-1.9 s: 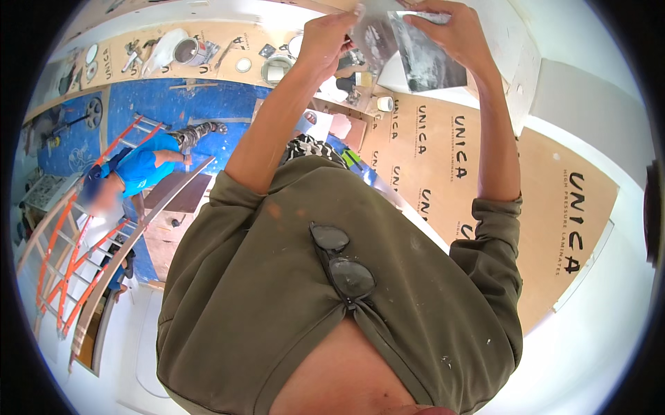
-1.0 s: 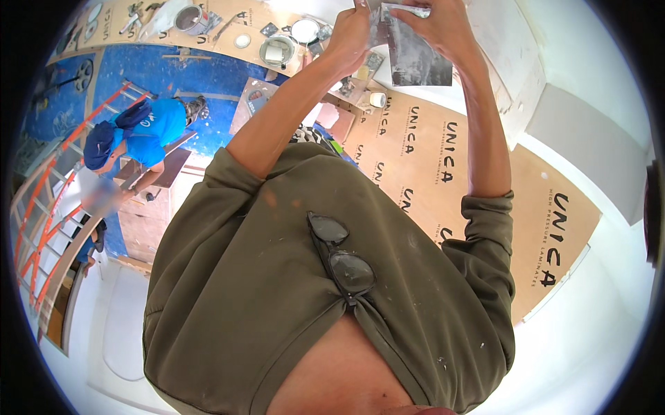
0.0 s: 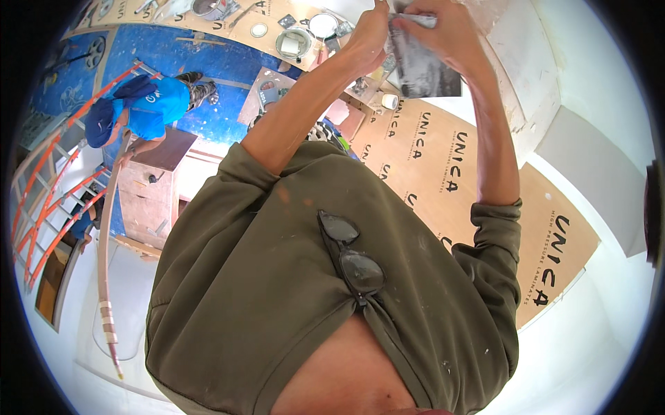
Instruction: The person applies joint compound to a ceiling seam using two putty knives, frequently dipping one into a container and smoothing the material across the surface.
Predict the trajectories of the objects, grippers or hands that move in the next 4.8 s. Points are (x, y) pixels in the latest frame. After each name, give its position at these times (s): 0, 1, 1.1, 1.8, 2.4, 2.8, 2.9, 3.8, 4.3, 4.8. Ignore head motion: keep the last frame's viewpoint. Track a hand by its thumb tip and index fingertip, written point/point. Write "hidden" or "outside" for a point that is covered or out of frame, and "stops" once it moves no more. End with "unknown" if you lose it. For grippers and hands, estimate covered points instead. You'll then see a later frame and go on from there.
compound-stained metal putty blade: (425, 62) (430, 78) (430, 78) (439, 65) (454, 120) (442, 77) (443, 73) (404, 23) (412, 32) (410, 40)
clean shiny metal putty blade: (396, 8) (407, 16) (406, 15) (411, 10) (414, 13) outside (405, 38) (491, 156) (443, 89) (502, 133)
left hand: (381, 0)/(413, 16) outside/(407, 11) outside/(405, 11) outside/(410, 13) (375, 30)/(370, 25) (322, 35)/(335, 20) (345, 64)/(359, 51) (394, 54)/(387, 20) (404, 46)/(402, 33) (391, 41)/(396, 31)
right hand: (409, 16)/(413, 11) (411, 35)/(420, 30) (411, 35)/(421, 30) (427, 27)/(435, 28) (474, 94)/(476, 88) (479, 92)/(483, 91) (461, 84)/(471, 86) (510, 173)/(519, 167) (475, 86)/(480, 76) (474, 147)/(490, 151)

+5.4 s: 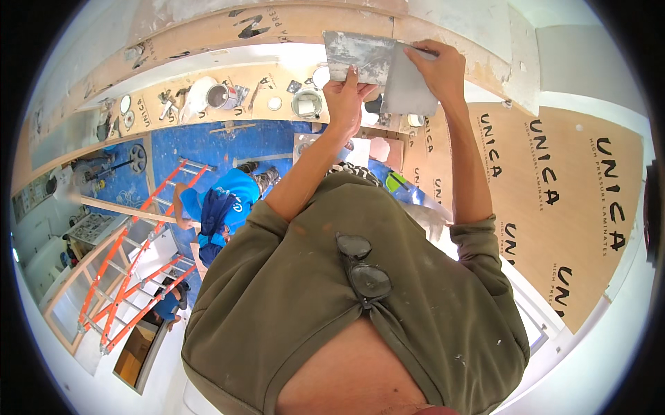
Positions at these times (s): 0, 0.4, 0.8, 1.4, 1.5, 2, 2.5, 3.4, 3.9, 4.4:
compound-stained metal putty blade: (359, 57) (355, 58) (352, 57) (351, 57) (351, 58) (348, 55) (343, 55) (352, 56) (342, 55) (354, 59)
clean shiny metal putty blade: (409, 83) (405, 79) (403, 79) (400, 76) (399, 75) (393, 73) (383, 73) (395, 85) (377, 84) (400, 75)
left hand: (354, 67)/(363, 65) (355, 68)/(368, 76) (356, 69)/(364, 65) (356, 68)/(365, 69) (356, 70)/(366, 72) (356, 70)/(362, 73) (355, 69)/(365, 77) (338, 67)/(354, 71) (340, 69)/(354, 80) (350, 67)/(364, 67)
right hand: (409, 51)/(416, 47) (396, 45)/(406, 43) (393, 37)/(399, 38) (385, 39)/(393, 36) (383, 39)/(392, 36) (379, 37)/(389, 34) (366, 39)/(378, 34) (383, 47)/(395, 42) (366, 48)/(379, 44) (382, 39)/(404, 41)

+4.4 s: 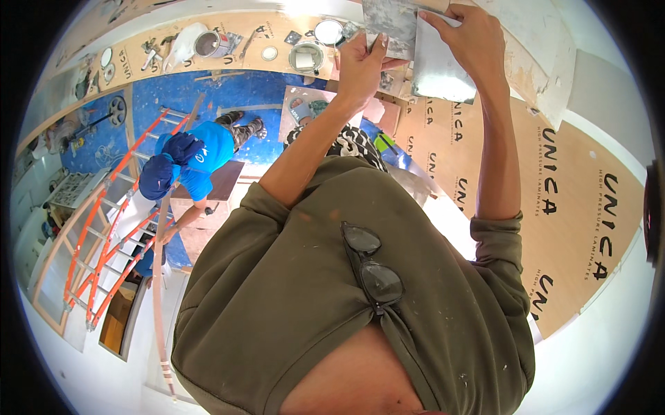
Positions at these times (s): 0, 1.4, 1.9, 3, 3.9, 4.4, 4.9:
compound-stained metal putty blade: (391, 27) (387, 24) (390, 25) (373, 16) (371, 20) (357, 18) (394, 17)
clean shiny metal putty blade: (444, 60) (427, 71) (428, 71) (420, 50) (425, 42) (394, 37) (453, 58)
left hand: (385, 36)/(400, 39) (381, 33)/(390, 54) (388, 35)/(400, 54) (378, 30)/(390, 47) (368, 31)/(382, 40) (367, 31)/(369, 51) (363, 23)/(387, 27)
right hand: (434, 16)/(457, 25) (420, 20)/(443, 31) (417, 18)/(440, 31) (404, 0)/(431, 8) outside (354, 1)/outside (433, 14)/(458, 29)

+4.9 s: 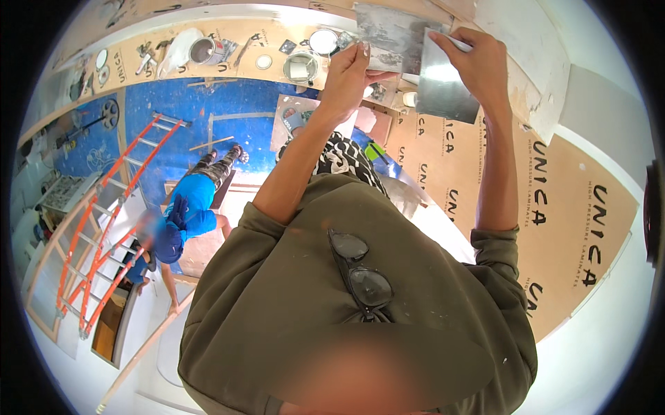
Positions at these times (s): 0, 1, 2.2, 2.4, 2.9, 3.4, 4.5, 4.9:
compound-stained metal putty blade: (393, 37) (395, 45) (377, 42) (380, 43) (383, 45) (387, 46) (371, 47) (361, 41)
clean shiny metal putty blade: (449, 79) (445, 63) (430, 27) (433, 26) (433, 28) (436, 41) (422, 50) (417, 52)
left hand: (362, 43)/(385, 46) (376, 32)/(381, 43) (355, 25)/(343, 56) (360, 26)/(347, 56) (365, 29)/(351, 55) (373, 31)/(362, 48) (350, 22)/(347, 28) (342, 18)/(342, 39)
right hand: (432, 35)/(455, 50) (420, 18)/(444, 26) outside outside (385, 3)/outside (392, 14)/(423, 12) (383, 8)/(415, 13) (386, 5)/(419, 14)

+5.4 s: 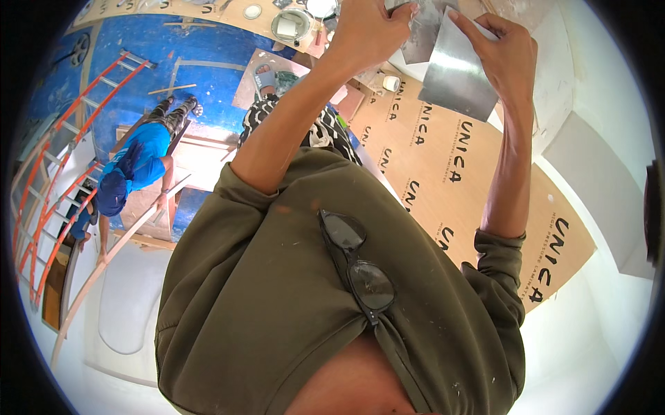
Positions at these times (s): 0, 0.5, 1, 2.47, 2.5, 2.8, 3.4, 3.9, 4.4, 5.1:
compound-stained metal putty blade: (421, 31) (427, 41) (428, 42) (410, 20) (414, 20) (395, 3) (429, 21) (431, 43) (422, 47) (429, 38)
clean shiny metal putty blade: (462, 67) (463, 77) (463, 76) (438, 64) (441, 62) (433, 51) (477, 75) (473, 115) (454, 90) (438, 79)
left hand: (409, 5)/(387, 15) (417, 14)/(400, 22) (418, 14)/(403, 20) (423, 18)/(412, 31) (423, 18)/(414, 31) (421, 20)/(420, 28) (420, 40)/(417, 25) (421, 57)/(411, 29) (417, 69)/(412, 46) (423, 95)/(419, 73)
right hand: (451, 18)/(475, 40) (464, 26)/(488, 51) (463, 25)/(483, 47) (440, 6)/(462, 24) (446, 7)/(467, 26) outside (510, 49)/(511, 41) (508, 101)/(510, 95) (485, 73)/(484, 67) (471, 62)/(473, 57)

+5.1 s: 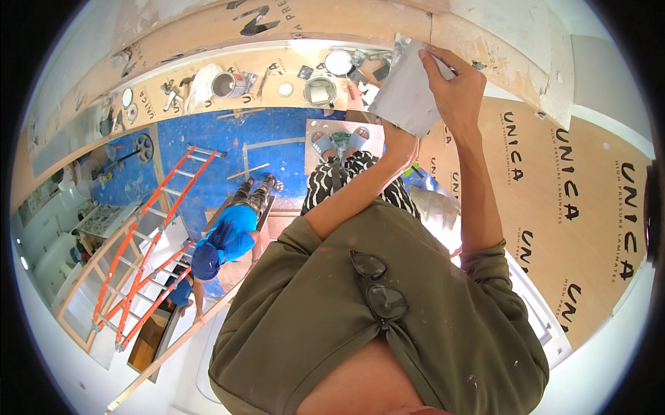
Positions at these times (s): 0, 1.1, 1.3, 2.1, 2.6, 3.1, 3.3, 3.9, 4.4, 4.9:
compound-stained metal putty blade: (396, 56) hidden hidden (402, 75) (411, 85) (419, 112) (423, 124) (373, 51) (342, 48) (347, 47)
clean shiny metal putty blade: (410, 90) (399, 81) (389, 74) (481, 81) (466, 96) (473, 106) (502, 95) (475, 78) (416, 23) (420, 24)
left hand: (421, 110)/(409, 92) (423, 107)/(417, 92) (424, 106)/(416, 94) (414, 100)/(411, 93) (419, 117)/(415, 78) (424, 153)/(435, 121) (409, 142)/(427, 120) (340, 77)/(372, 58) (335, 53)/(312, 36) (331, 49)/(324, 46)
right hand: (425, 57)/(429, 49) (411, 38)/(418, 34) (407, 29)/(416, 23) (506, 57)/(504, 43) (491, 58)/(493, 48) (518, 68)/(518, 59) (560, 72)/(562, 61) (470, 43)/(469, 35) outside (390, 0)/outside

